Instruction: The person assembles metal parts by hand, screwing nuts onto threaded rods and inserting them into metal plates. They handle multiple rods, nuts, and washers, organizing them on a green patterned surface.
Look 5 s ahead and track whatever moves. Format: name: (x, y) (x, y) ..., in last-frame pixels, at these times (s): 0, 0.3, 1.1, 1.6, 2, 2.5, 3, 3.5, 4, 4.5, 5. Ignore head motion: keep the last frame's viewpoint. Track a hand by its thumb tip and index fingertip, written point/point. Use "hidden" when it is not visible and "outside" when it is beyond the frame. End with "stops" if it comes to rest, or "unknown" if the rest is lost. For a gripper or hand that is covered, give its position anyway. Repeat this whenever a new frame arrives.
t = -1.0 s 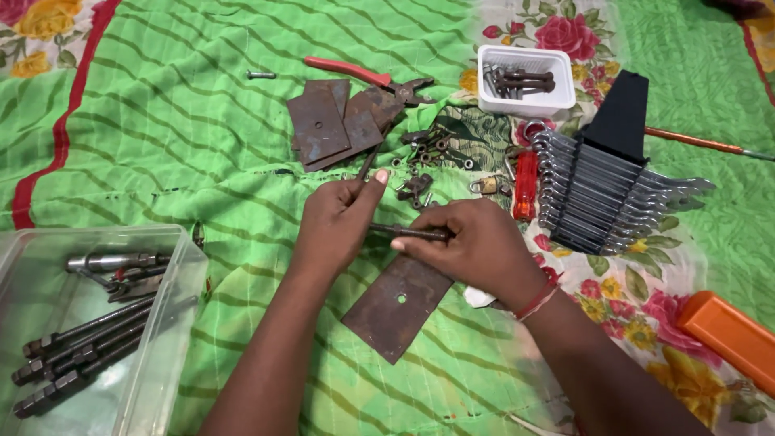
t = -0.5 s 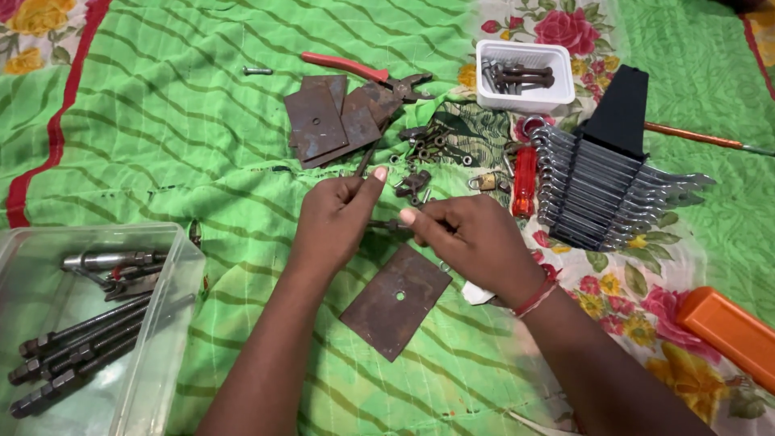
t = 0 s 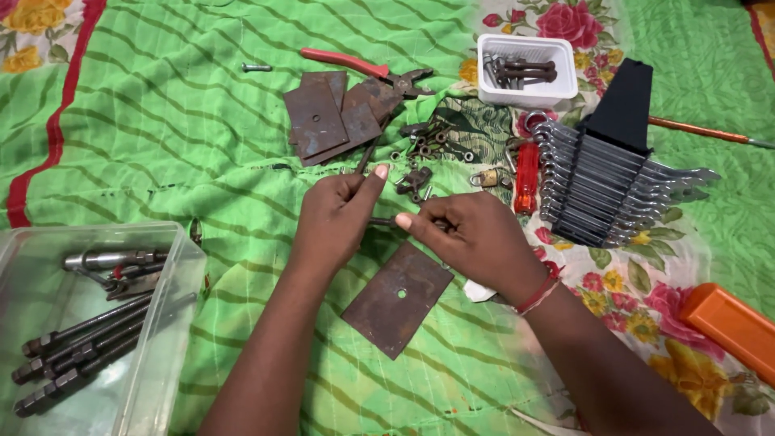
left hand: (383, 169)/(355, 219) (384, 169)/(354, 219) (383, 170)/(355, 220) (383, 169)/(355, 219) (382, 171)/(355, 220) (384, 170)/(356, 219) (383, 172)/(354, 220) (384, 172)/(354, 220) (400, 189)/(374, 217) (395, 181)/(378, 216) (383, 181)/(375, 212)
right hand: (400, 224)/(425, 234) (394, 246)/(427, 236) (394, 243)/(422, 235) (395, 241)/(420, 233) (394, 240)/(419, 233) (396, 240)/(421, 235) (400, 217)/(423, 235) (394, 244)/(436, 250) (404, 209)/(422, 235) (399, 250)/(426, 240) (394, 225)/(412, 228)

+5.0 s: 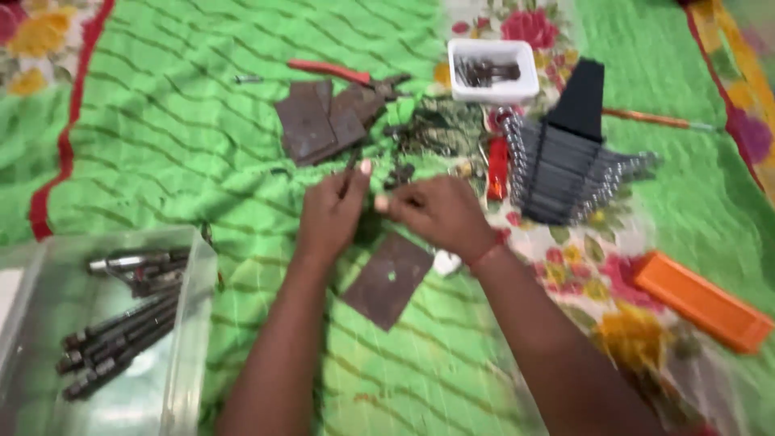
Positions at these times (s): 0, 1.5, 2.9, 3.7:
dark threaded rod with nut: (380, 203) (368, 208) (363, 211) (367, 216)
left hand: (367, 178)/(361, 205) (326, 157)/(347, 199) stops
right hand: (377, 214)/(393, 217) (370, 217)/(375, 207) (363, 202)/(381, 217) (362, 221)/(383, 221)

